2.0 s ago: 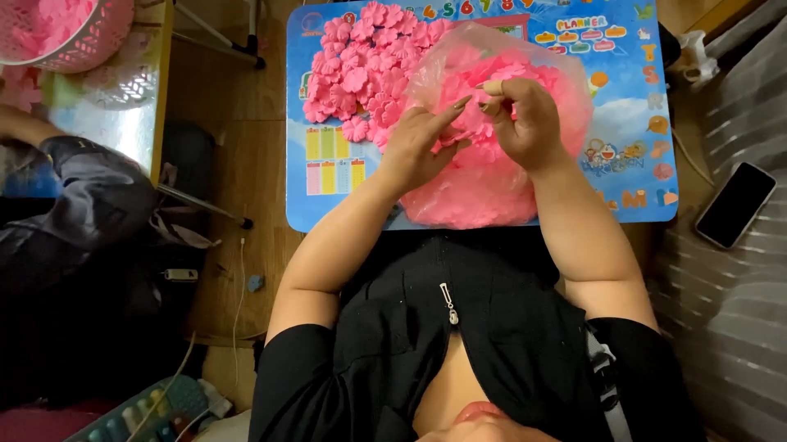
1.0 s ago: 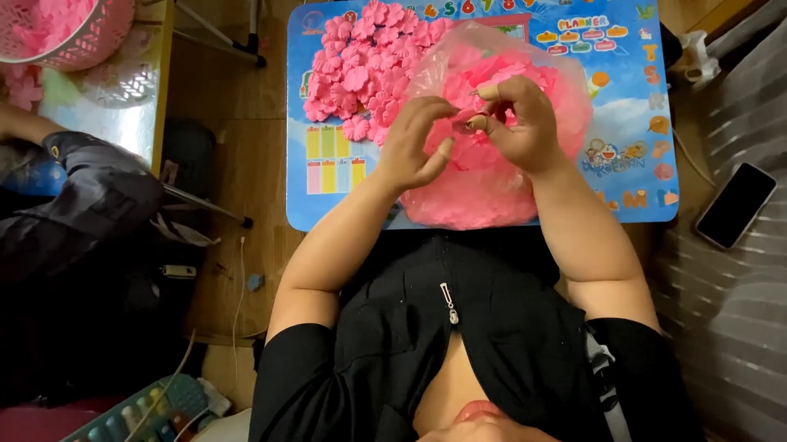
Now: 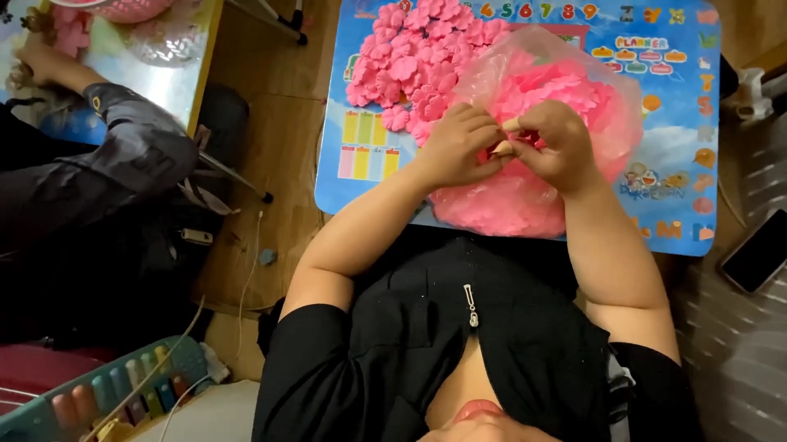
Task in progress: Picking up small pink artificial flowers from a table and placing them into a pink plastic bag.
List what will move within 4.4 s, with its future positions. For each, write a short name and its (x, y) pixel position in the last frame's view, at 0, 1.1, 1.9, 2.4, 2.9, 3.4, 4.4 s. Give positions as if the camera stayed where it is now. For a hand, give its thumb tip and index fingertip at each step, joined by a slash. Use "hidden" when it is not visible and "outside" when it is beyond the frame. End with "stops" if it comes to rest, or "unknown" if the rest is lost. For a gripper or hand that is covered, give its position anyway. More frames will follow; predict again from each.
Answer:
small pink artificial flower: (497, 146) (511, 130) (515, 116) (516, 121) hidden hidden (510, 143)
left hand: (507, 152)/(497, 144) (509, 139)/(515, 98) (514, 153)/(516, 95) (517, 153)/(515, 106) (496, 133)/(515, 110) (521, 149)/(509, 123) (522, 158)/(494, 156)
right hand: (495, 146)/(512, 125) (518, 136)/(540, 89) (502, 122)/(519, 90) (517, 124)/(529, 94) (555, 98)/(584, 76) (524, 114)/(545, 92) (505, 142)/(507, 105)

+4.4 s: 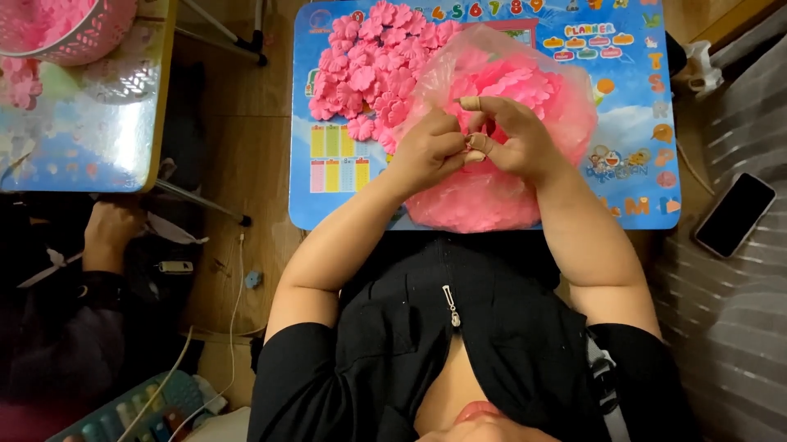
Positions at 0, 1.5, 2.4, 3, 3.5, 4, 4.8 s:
left hand: (482, 155)/(455, 156) (479, 158)/(457, 161) (473, 151)/(455, 175) (462, 126)/(447, 150) (462, 124)/(435, 146) (454, 120)/(433, 141) (474, 149)/(442, 153)
right hand: (464, 141)/(461, 106) (468, 140)/(468, 114) (475, 157)/(468, 95) (493, 118)/(520, 51) (500, 96)/(541, 45) (483, 96)/(507, 50) (465, 134)/(469, 101)

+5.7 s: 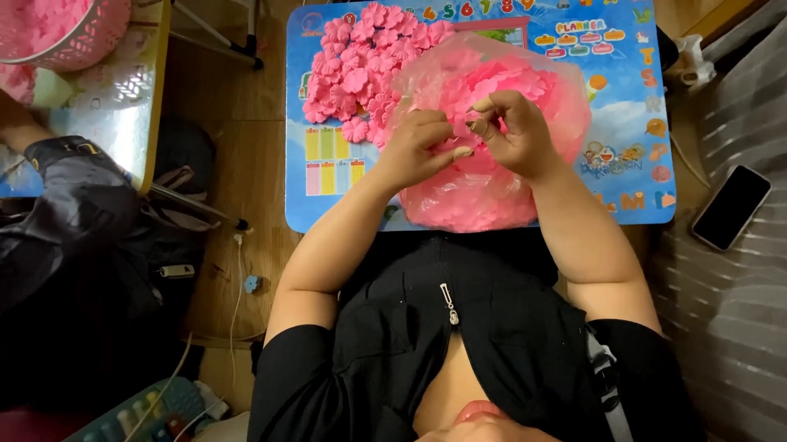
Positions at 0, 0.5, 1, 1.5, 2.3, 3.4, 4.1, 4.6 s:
small pink artificial flower: hidden (529, 106) (420, 129) (461, 119) (462, 127) (459, 132) (459, 125) (452, 127)
left hand: (474, 154)/(451, 144) (457, 138)/(460, 126) (423, 121)/(433, 75) (459, 129)/(461, 104) (462, 134)/(449, 147) (465, 139)/(456, 133) (460, 128)/(450, 123) (458, 134)/(447, 126)
right hand: (465, 122)/(476, 106) (514, 109)/(510, 67) (496, 90)/(507, 65) (468, 118)/(470, 100) (465, 119)/(469, 106) (462, 132)/(469, 86) (467, 122)/(478, 79) (465, 139)/(475, 73)

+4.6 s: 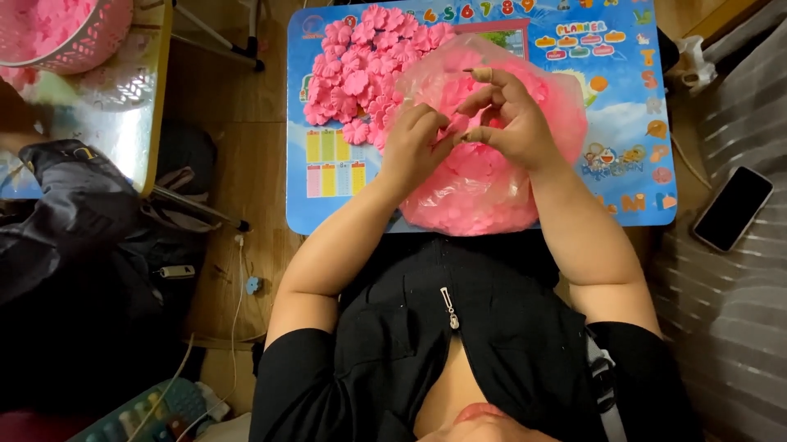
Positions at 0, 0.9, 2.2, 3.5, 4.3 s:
right hand: (465, 139)/(475, 73) (469, 118)/(480, 100) (462, 132)/(475, 96) (472, 108)/(480, 74) (465, 120)/(472, 86)

